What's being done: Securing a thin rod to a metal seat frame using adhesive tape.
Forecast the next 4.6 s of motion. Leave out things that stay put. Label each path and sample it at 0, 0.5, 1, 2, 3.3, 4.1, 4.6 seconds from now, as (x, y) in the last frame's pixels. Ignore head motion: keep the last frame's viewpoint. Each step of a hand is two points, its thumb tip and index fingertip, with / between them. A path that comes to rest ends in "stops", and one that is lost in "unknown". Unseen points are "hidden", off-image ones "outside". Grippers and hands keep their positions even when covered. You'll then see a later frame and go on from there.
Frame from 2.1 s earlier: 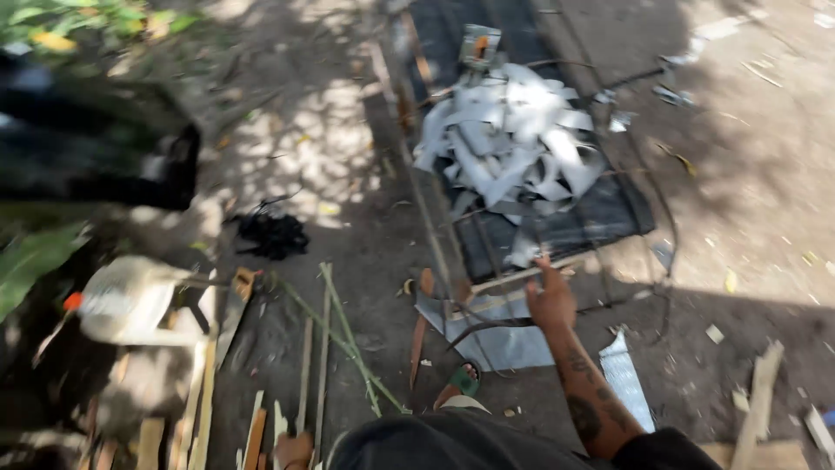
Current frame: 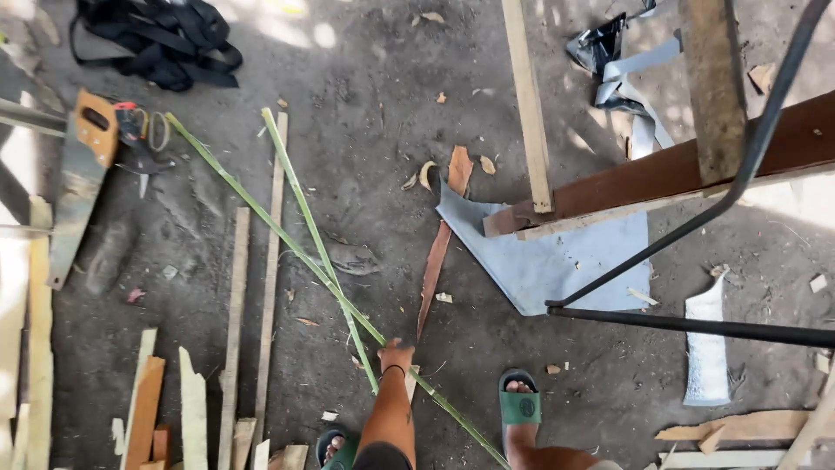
long thin green bamboo strip: (389, 347) (369, 339) (148, 376) hidden outside outside outside
left hand: (416, 344)/(400, 337) (391, 347)/(363, 315) (203, 314)/(115, 280) unknown

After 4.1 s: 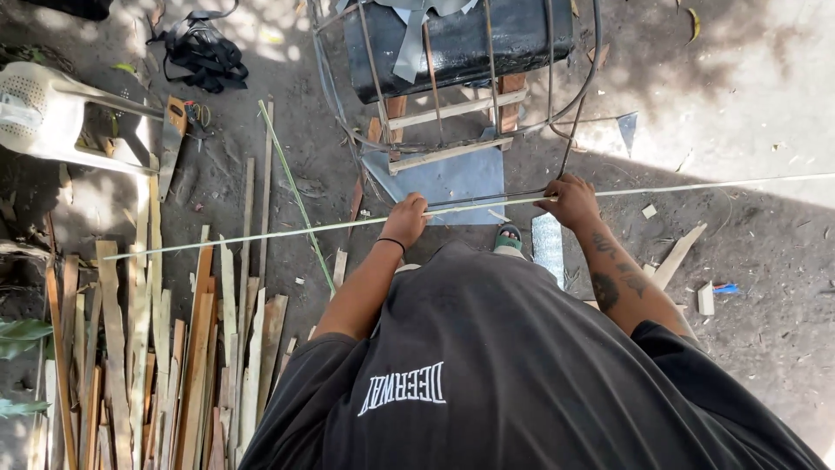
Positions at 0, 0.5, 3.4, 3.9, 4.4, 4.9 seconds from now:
long thin green bamboo strip: (476, 206) (473, 204) (460, 206) (487, 205) (452, 208) (428, 209)
left hand: (429, 216)/(425, 210) (431, 213)/(427, 201) (401, 212)/(398, 196) (440, 221)/(424, 210) (431, 214)/(416, 215) (429, 214)/(414, 216)
right hand: (537, 203)/(546, 196) (536, 201)/(545, 190) (455, 213)/(461, 207) (462, 214)/(465, 207) (453, 209)/(462, 205) (398, 259)/(412, 289)

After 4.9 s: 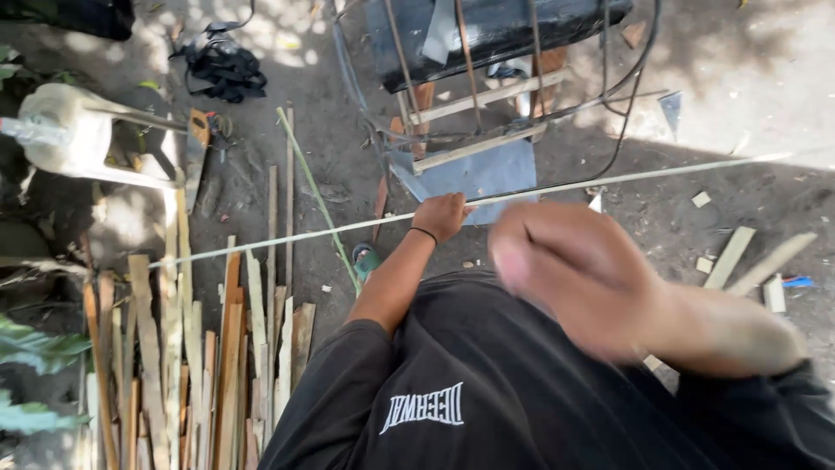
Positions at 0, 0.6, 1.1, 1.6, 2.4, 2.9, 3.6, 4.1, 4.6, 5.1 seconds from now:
long thin green bamboo strip: (472, 202) (475, 200) (479, 200) (481, 197) (484, 190) (487, 194) stops
grey tape strip: hidden hidden hidden hidden outside (506, 66) (521, 202) (478, 207) (477, 211) (486, 224)
left hand: (473, 207)/(457, 211) (473, 208)/(458, 211) (474, 206)/(459, 208) (478, 203)/(464, 206) (481, 197)/(466, 202) (482, 200)/(466, 205) (482, 205)/(469, 207) (471, 209)/(468, 180) (469, 209)/(467, 200) (466, 205)/(464, 204)

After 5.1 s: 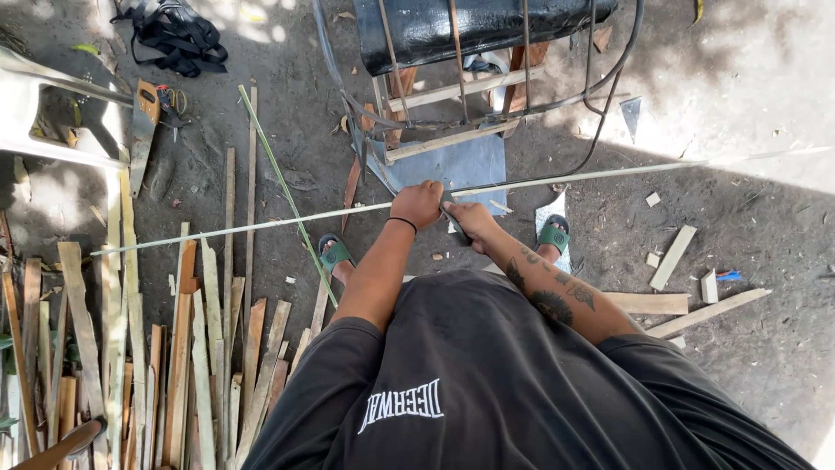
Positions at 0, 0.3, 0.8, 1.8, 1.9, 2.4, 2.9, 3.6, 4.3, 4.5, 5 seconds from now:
grey tape strip: (454, 219) (452, 221) (449, 218) (431, 182) (433, 182) (443, 183) (457, 205) (463, 207) (481, 236) (474, 229) (457, 210)
right hand: (446, 202)/(447, 214) (450, 208)/(450, 222) (452, 216)/(453, 231) (433, 179)/(432, 177) (432, 179)/(433, 175) (436, 203)/(443, 212) (460, 187)/(462, 191) (460, 216)/(463, 216) (615, 308)/(613, 303) (501, 208)/(500, 202) (452, 208)/(451, 221)

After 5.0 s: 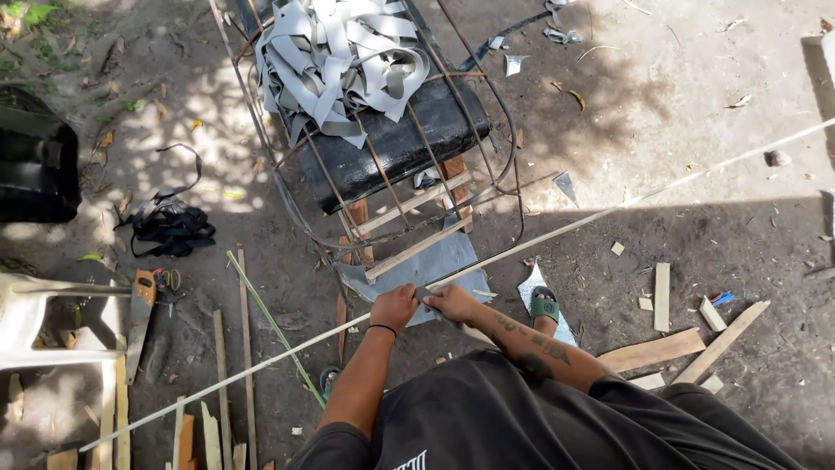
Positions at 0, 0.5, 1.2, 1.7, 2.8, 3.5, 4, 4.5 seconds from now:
grey tape strip: (428, 298) (423, 300) (423, 300) (415, 274) (439, 286) (459, 305) (431, 293) (436, 298)
left hand: (417, 297)/(412, 289) (414, 293)/(409, 284) (424, 296)/(409, 299) (419, 272)/(412, 295) (420, 285)/(421, 282) stops
right hand: (423, 297)/(426, 310) (432, 305)/(435, 320) (428, 303)/(438, 313) (410, 272)/(406, 267) (444, 293)/(438, 286) (527, 316)/(524, 302) (429, 283)/(433, 300) (437, 300)/(441, 319)

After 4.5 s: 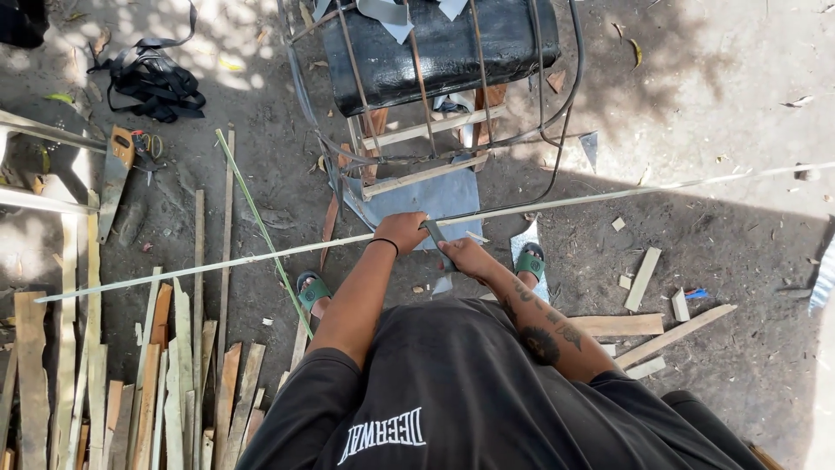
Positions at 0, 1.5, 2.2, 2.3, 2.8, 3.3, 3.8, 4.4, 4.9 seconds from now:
grey tape strip: (438, 242) (442, 214) (466, 238) (484, 250) (455, 240) (439, 232) (436, 232) (434, 231) (434, 216)
left hand: (427, 227)/(425, 222) (443, 222)/(426, 235) (433, 225)/(434, 217) (435, 227)/(435, 220) (432, 225)/(432, 216) (432, 225)/(427, 230) (429, 223)/(421, 231) (438, 233)/(426, 233) (449, 205)/(433, 237)
right hand: (439, 245)/(439, 264) (447, 221)/(450, 214) (487, 268)/(482, 273) (518, 288)/(511, 294) (559, 304)/(559, 305) (433, 215)/(432, 232) (437, 230)/(440, 248) (435, 237)/(439, 254) (441, 212)/(443, 221)

